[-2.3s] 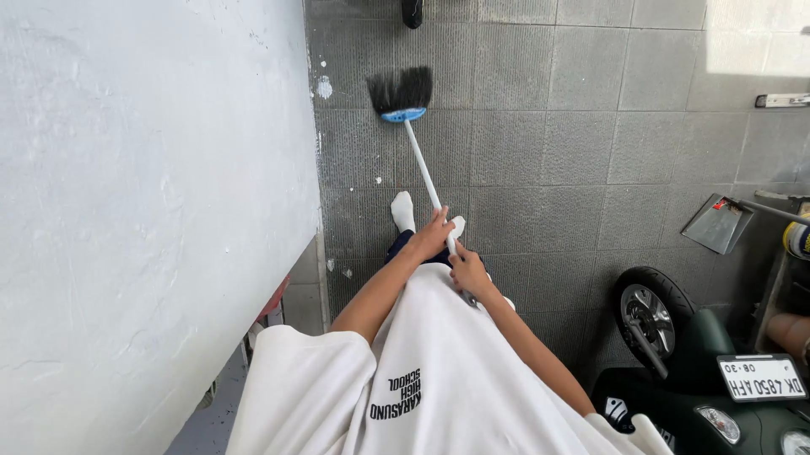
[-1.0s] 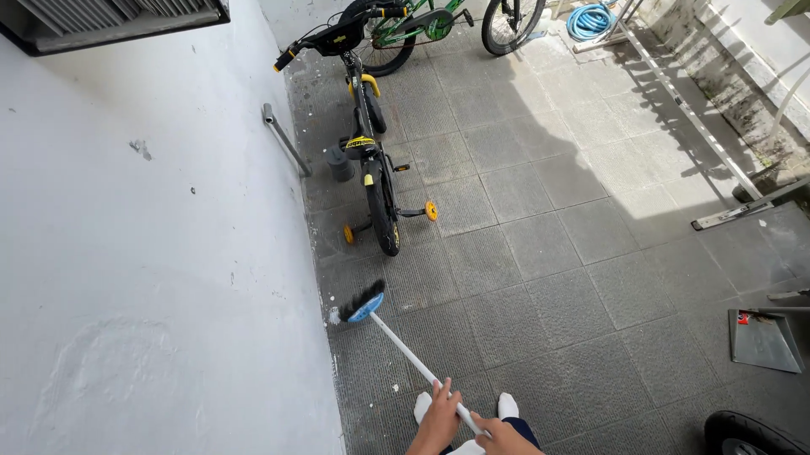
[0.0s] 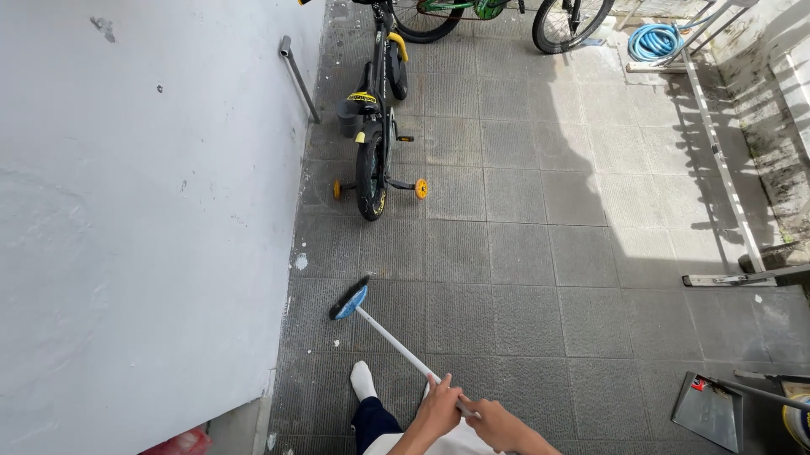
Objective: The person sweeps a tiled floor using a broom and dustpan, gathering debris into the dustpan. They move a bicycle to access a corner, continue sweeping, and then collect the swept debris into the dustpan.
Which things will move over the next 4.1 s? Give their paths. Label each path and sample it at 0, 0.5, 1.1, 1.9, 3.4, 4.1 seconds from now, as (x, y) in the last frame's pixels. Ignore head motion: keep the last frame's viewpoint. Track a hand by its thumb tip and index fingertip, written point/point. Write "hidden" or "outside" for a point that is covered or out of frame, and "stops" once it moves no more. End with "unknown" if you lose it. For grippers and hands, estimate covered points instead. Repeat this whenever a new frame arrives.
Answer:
broom with white handle and blue head: (395, 343) (336, 345) (366, 350) (373, 373) (315, 313) (396, 396)
left hand: (451, 402)/(457, 405) (385, 385)/(387, 371) (417, 405)/(411, 403) (423, 426)/(418, 417) (352, 356)/(334, 342) (454, 454)/(447, 449)
right hand: (472, 415)/(454, 398) (386, 418)/(383, 407) (425, 419)/(418, 412) (434, 446)/(433, 432) (357, 382)/(359, 373) outside

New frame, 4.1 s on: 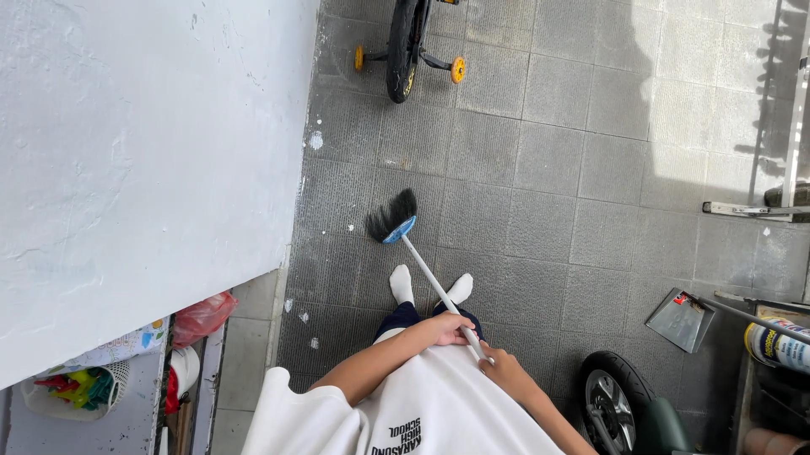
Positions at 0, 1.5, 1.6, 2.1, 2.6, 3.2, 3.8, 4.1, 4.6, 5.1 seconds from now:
broom with white handle and blue head: (429, 274) (438, 246) (416, 217) (410, 241) (476, 262) (549, 104) (529, 200) (574, 191) (540, 110) (511, 227)
left hand: (477, 328)/(467, 323) (454, 269)/(440, 260) (442, 244)/(425, 234) (440, 290)/(443, 286) (493, 297)/(496, 296) (482, 244)/(481, 242) (533, 252)/(533, 234) (562, 237)/(559, 217) (507, 250)/(502, 245) (492, 269)/(489, 265)
right hand: (480, 358)/(480, 343) (501, 338)/(498, 321) (467, 296)/(464, 281) (447, 314)/(448, 304) (519, 347)/(519, 333) (549, 155)/(548, 151) (545, 269)/(541, 267) (614, 275)/(604, 269) (551, 158)/(548, 157) (526, 289)/(524, 285)

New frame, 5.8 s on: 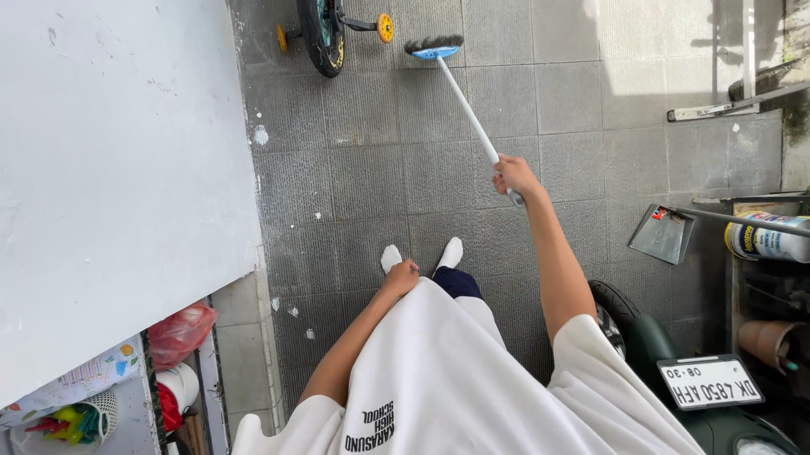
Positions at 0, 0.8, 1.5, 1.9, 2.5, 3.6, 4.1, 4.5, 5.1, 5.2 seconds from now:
broom with white handle and blue head: (468, 111) (430, 237) (427, 103) (429, 219) (438, 177) (498, 232) (472, 236) (442, 283) (309, 254) (319, 264)
left hand: (416, 273)/(417, 270) (437, 275)/(437, 256) (396, 282)/(395, 277) (427, 283)/(426, 261) (456, 239)/(457, 212) (531, 271)/(526, 263) (491, 297)/(499, 276) (470, 313)/(469, 306) (352, 289)/(354, 274) (375, 299)/(376, 287)
right hand: (494, 165)/(492, 156) (463, 299)/(465, 291) (449, 155)/(449, 148) (448, 284)/(453, 276) (454, 230)/(449, 211) (548, 298)/(538, 282) (492, 291)/(486, 289) (492, 349)/(486, 334) (358, 281)/(362, 282) (389, 293)/(389, 292)

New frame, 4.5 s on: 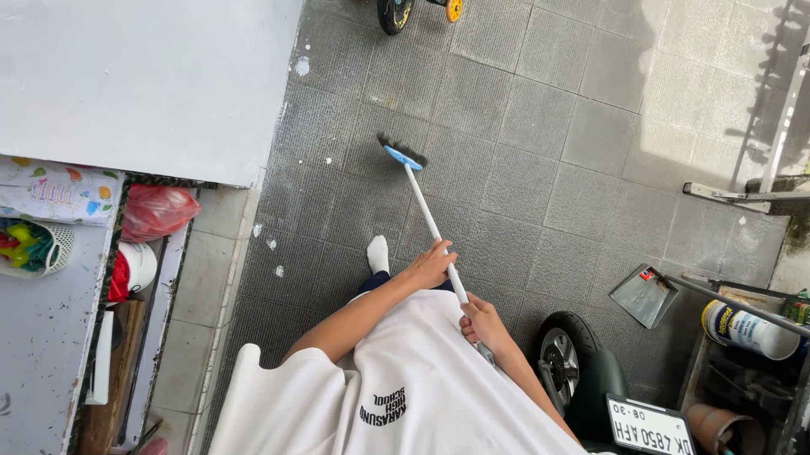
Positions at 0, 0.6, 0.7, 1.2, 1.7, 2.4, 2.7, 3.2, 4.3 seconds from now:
broom with white handle and blue head: (434, 231) (316, 172) (321, 185) (402, 228) (312, 198) (416, 222) (334, 180) (386, 217) (392, 206)
left hand: (450, 270)/(451, 263) (346, 214)/(352, 202) (364, 231)/(369, 222) (438, 274)/(435, 261) (352, 237)/(353, 225) (448, 280)/(449, 270) (381, 233)/(382, 222) (440, 261)/(435, 249) (437, 251)/(432, 239)
right hand: (461, 302)/(459, 292) (352, 217)/(354, 221) (376, 239)/(376, 240) (448, 299)/(449, 287) (367, 249)/(366, 236) (454, 301)/(458, 286) (389, 243)/(386, 229) (449, 266)/(447, 255) (440, 253)/(438, 243)

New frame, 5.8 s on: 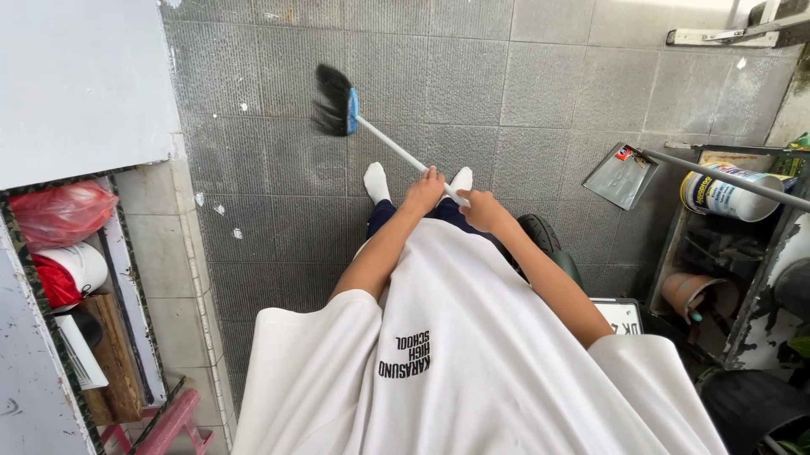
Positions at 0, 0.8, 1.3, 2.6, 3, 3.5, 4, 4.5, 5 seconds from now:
broom with white handle and blue head: (396, 148) (446, 144) (478, 137) (593, 138) (606, 146) (586, 134) (699, 136) (537, 76) (666, 109)
left hand: (445, 190)/(440, 176) (488, 186)/(488, 175) (518, 184)/(524, 167) (624, 179)/(626, 161) (610, 177)/(613, 167) (604, 176)/(599, 159) (600, 183)/(596, 170) (573, 140)/(564, 116) (552, 160)/(547, 149)
right hand: (462, 206)/(460, 192) (519, 204)/(511, 188) (528, 192)/(522, 182) (650, 192)/(641, 180) (708, 211)/(690, 196) (652, 176)/(639, 167) (782, 218)/(761, 203) (593, 147)/(585, 131) (712, 190)/(704, 179)

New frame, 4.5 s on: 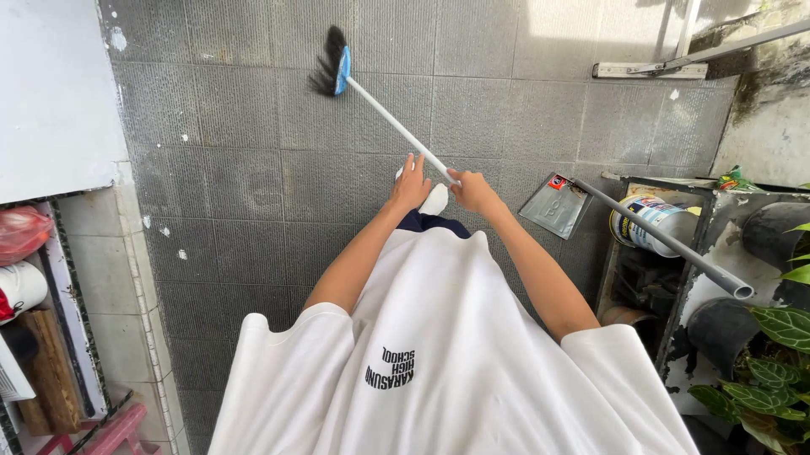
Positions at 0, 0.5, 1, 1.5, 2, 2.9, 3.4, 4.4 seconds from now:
broom with white handle and blue head: (392, 120) (499, 155) (431, 142) (527, 162) (542, 181) (612, 198) (555, 192) (613, 156)
left hand: (427, 181)/(421, 157) (429, 196)/(429, 185) (444, 186)/(444, 161) (473, 199)/(470, 186) (548, 224)/(552, 202) (529, 219)/(527, 206) (523, 222)/(520, 205) (545, 238)/(542, 235)
right hand: (452, 187)/(449, 171) (537, 235)/(539, 222) (494, 226)/(490, 211) (580, 240)/(576, 229) (617, 272)/(605, 255) (642, 276)/(635, 267) (622, 267)/(611, 254) (603, 221)/(602, 214)

